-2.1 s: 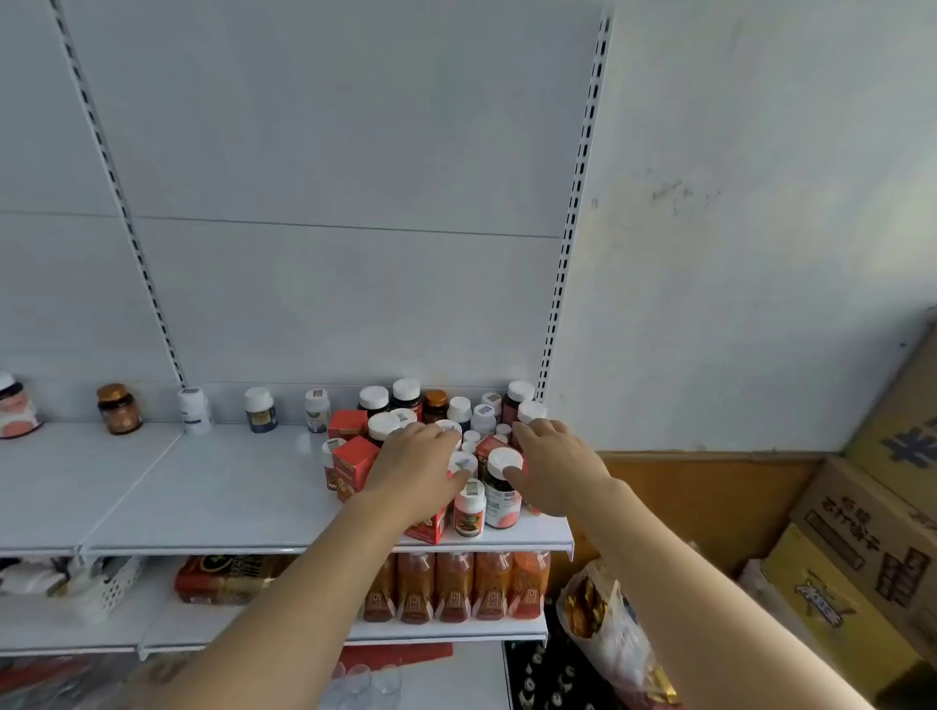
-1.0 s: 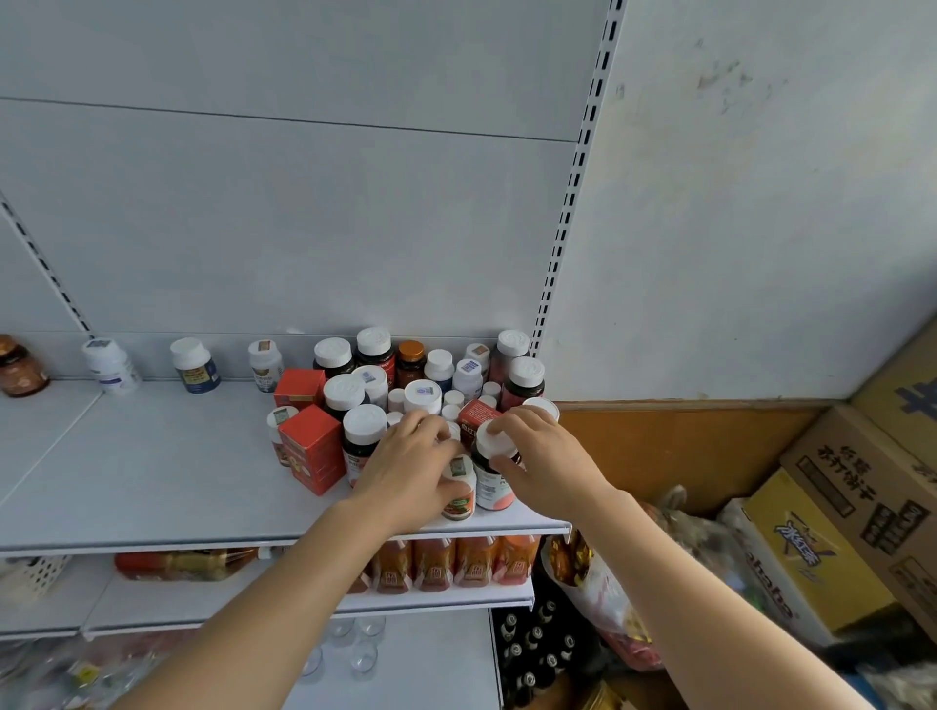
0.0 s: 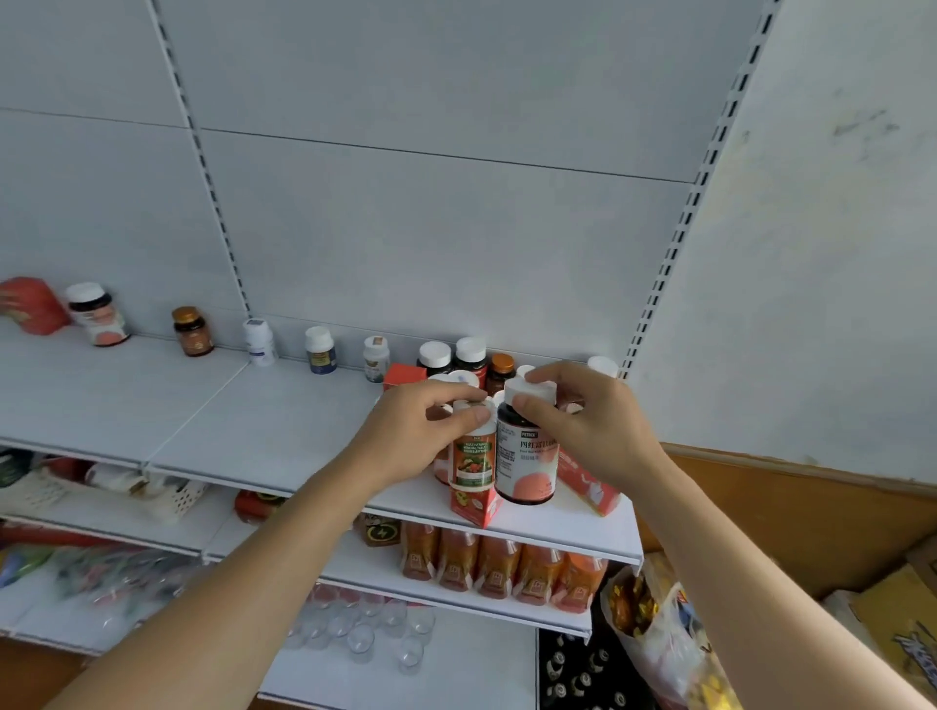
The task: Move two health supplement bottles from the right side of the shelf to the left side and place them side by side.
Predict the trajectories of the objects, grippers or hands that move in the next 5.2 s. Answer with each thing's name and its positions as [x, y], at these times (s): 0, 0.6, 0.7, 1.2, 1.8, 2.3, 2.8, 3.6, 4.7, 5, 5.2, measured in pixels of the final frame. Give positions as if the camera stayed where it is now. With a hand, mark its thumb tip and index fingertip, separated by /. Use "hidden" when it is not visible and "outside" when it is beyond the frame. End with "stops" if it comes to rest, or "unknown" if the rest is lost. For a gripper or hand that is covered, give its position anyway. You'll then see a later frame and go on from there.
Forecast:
small white bottle with green and orange label: [471, 451] [157, 432] [105, 426] outside outside [4, 317] [27, 318] outside outside outside outside
dark bottle with white and pink label: [527, 445] [207, 424] [155, 416] [38, 335] [29, 306] [100, 314] [116, 316] hidden [116, 310] stops
left hand: [484, 407]/[486, 390] [167, 392]/[181, 373] [116, 389]/[130, 371] outside/[13, 306] outside [7, 301]/[23, 291] [30, 303]/[45, 293] outside outside outside outside
right hand: [522, 392]/[529, 377] [189, 378]/[227, 361] [134, 375]/[177, 356] [8, 301]/[50, 290] [22, 286]/[45, 274] [96, 298]/[117, 288] [115, 307]/[129, 296] [38, 282]/[45, 278] outside outside outside

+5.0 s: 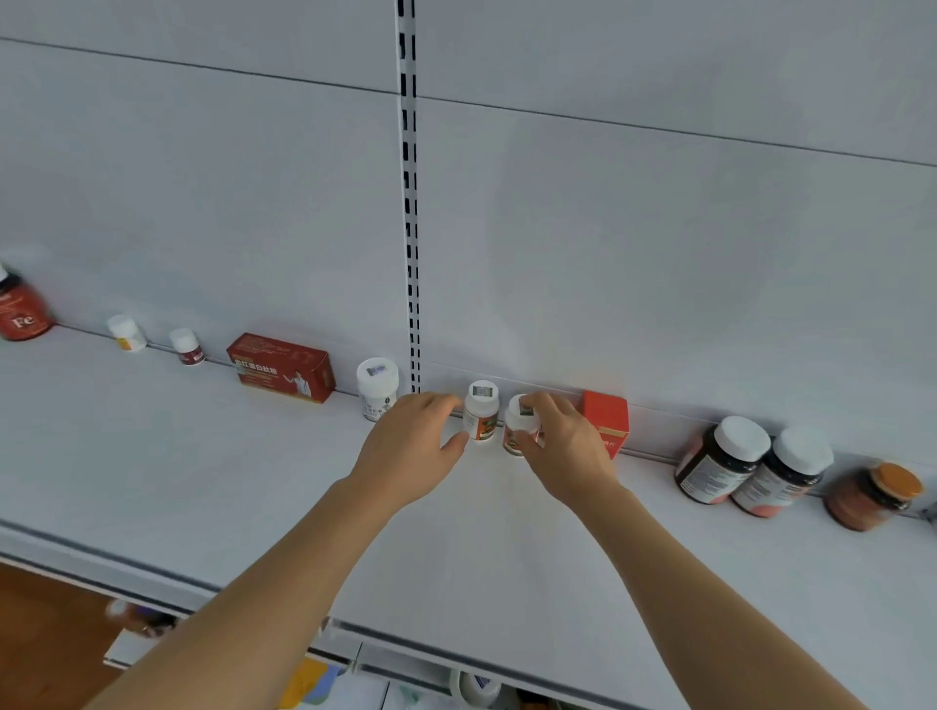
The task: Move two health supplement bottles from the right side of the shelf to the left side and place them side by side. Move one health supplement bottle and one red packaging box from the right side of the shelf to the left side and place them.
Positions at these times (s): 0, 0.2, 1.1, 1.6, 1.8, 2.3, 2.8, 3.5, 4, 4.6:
left hand: [466, 427]/[461, 397] [460, 422]/[460, 398] [471, 415]/[469, 392] [733, 500]/[702, 448] outside/[920, 548] outside outside outside outside outside
right hand: [520, 432]/[525, 405] [514, 428]/[519, 401] [532, 427]/[540, 407] [761, 549]/[802, 503] outside outside outside outside outside outside

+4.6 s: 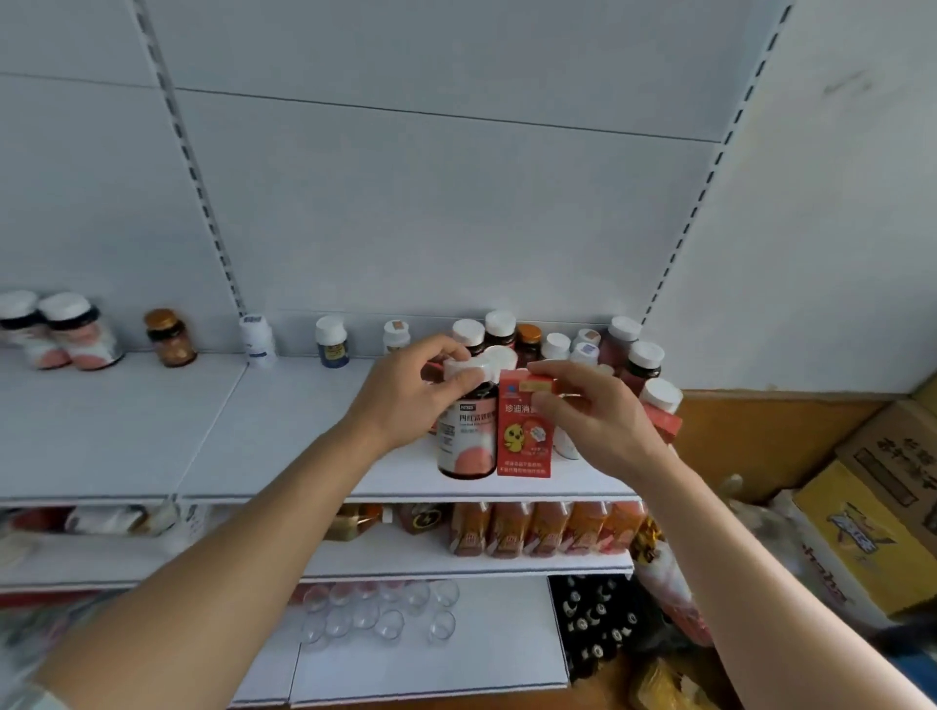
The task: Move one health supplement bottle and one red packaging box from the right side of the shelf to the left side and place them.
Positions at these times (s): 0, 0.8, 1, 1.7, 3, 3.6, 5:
dark bottle with white and pink label: [467, 425] outside outside outside outside [1, 353] [1, 353]
red box with yellow cartoon: [524, 425] outside outside outside outside outside outside
left hand: [481, 369]/[471, 359] outside outside outside outside outside outside
right hand: [536, 391]/[530, 368] [6, 433]/[16, 392] outside outside outside outside outside

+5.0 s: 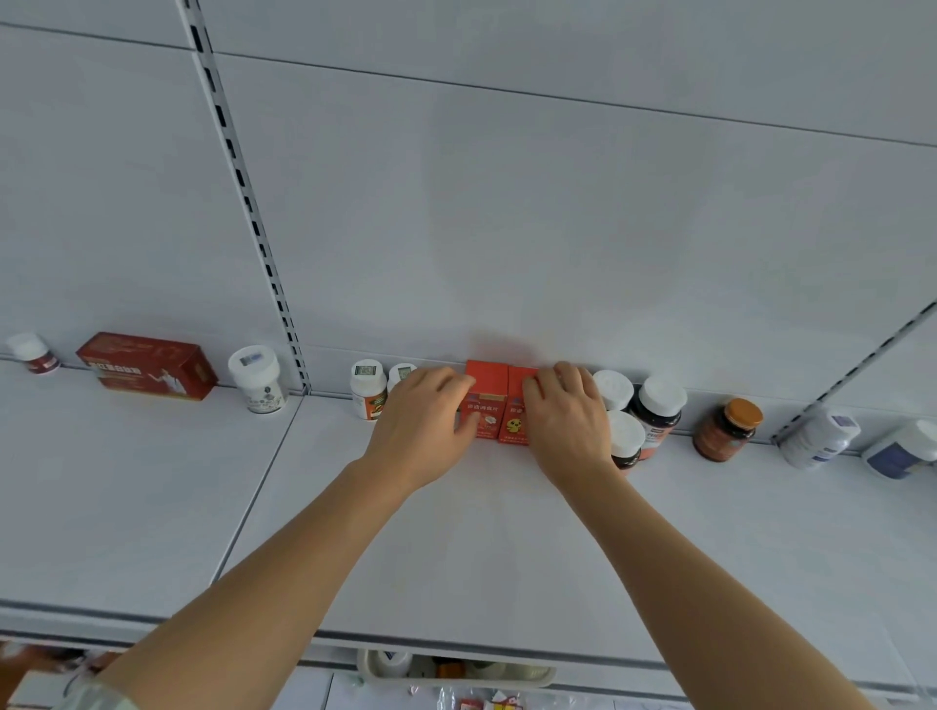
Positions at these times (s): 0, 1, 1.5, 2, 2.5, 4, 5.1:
small white bottle with green and orange label: outside outside outside outside hidden outside [628, 553]
red box with yellow cartoon: outside outside outside outside outside outside [649, 512]
left hand: [470, 412]/[467, 383] [565, 423]/[558, 392] [917, 554]/[860, 500] outside outside outside [613, 508]/[611, 485]
right hand: [553, 407]/[542, 401] [615, 450]/[634, 419] outside outside outside outside [687, 506]/[663, 458]

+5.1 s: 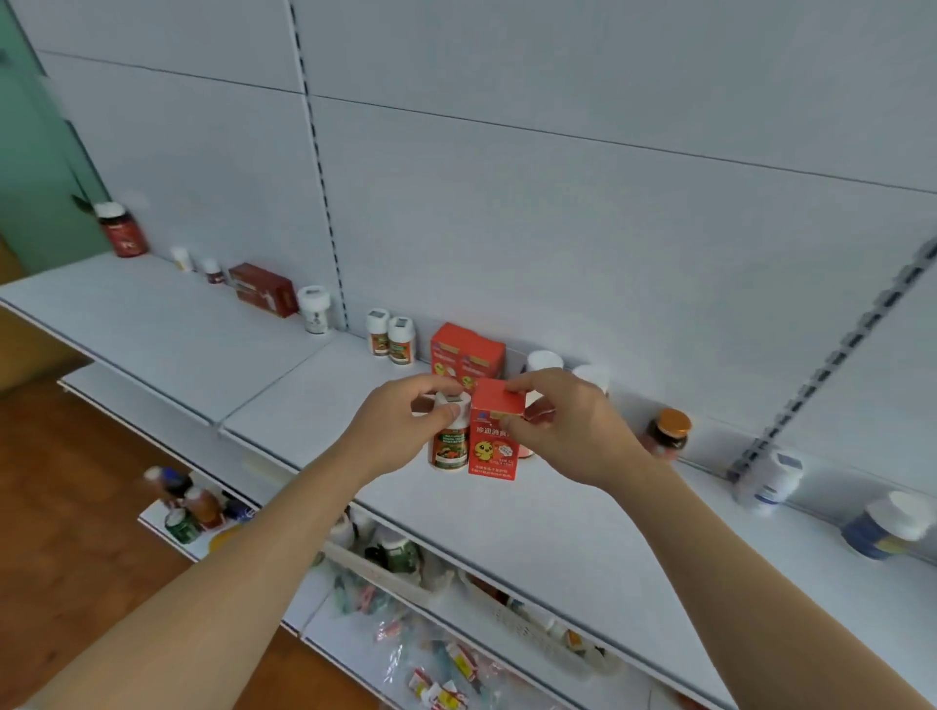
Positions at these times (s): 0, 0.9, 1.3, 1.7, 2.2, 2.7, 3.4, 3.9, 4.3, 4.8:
small white bottle with green and orange label: [449, 433] [357, 380] [364, 369] [366, 362] [358, 350] stops
red box with yellow cartoon: [495, 429] [423, 389] [428, 379] [431, 375] [437, 371] stops
left hand: [455, 405]/[462, 390] [353, 366]/[365, 353] [360, 355]/[373, 342] [362, 349]/[375, 338] [348, 339]/[364, 333] [354, 340]/[365, 332] [378, 336]/[389, 322] [529, 463]/[551, 424] outside/[889, 662] outside
right hand: [506, 416]/[508, 383] [422, 404]/[432, 370] [434, 392]/[439, 363] [441, 388]/[447, 361] [371, 361]/[386, 348] [375, 368]/[397, 350] [394, 375]/[427, 353] [540, 521]/[603, 498] outside outside

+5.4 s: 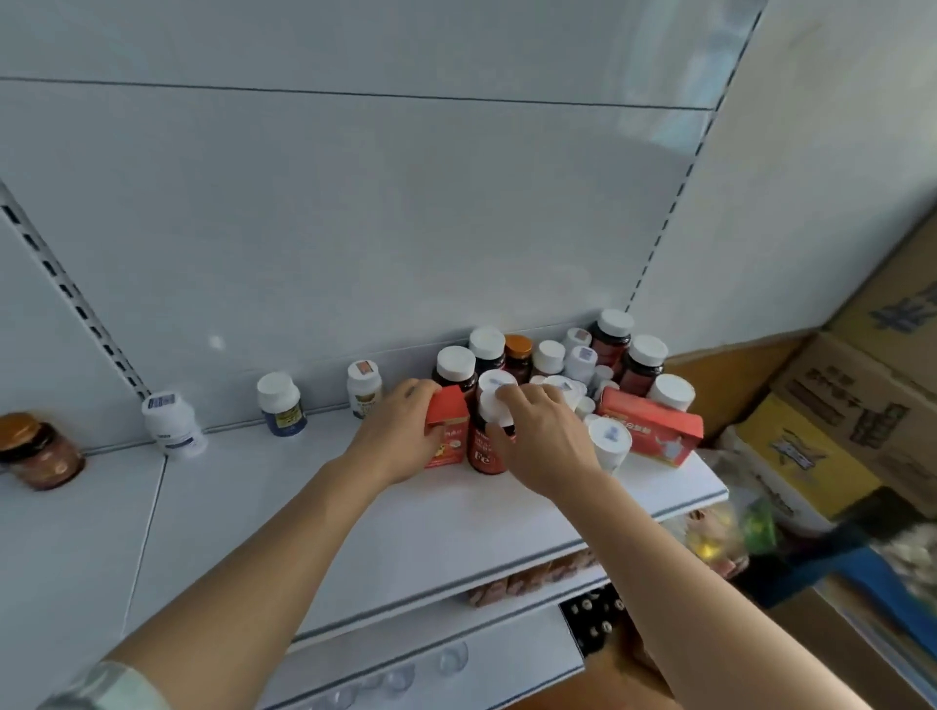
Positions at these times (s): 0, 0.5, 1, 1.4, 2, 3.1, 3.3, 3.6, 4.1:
red box with yellow cartoon: [448, 426] [406, 439] [146, 559] outside outside outside outside outside outside
dark bottle with red Fe label: [490, 427] [458, 420] [224, 529] outside outside outside outside outside outside
left hand: [444, 427]/[440, 392] [398, 405]/[386, 386] [106, 534]/[94, 491] outside outside outside outside outside outside
right hand: [494, 422]/[505, 399] [456, 386]/[449, 362] [200, 489]/[196, 445] outside outside outside outside outside outside

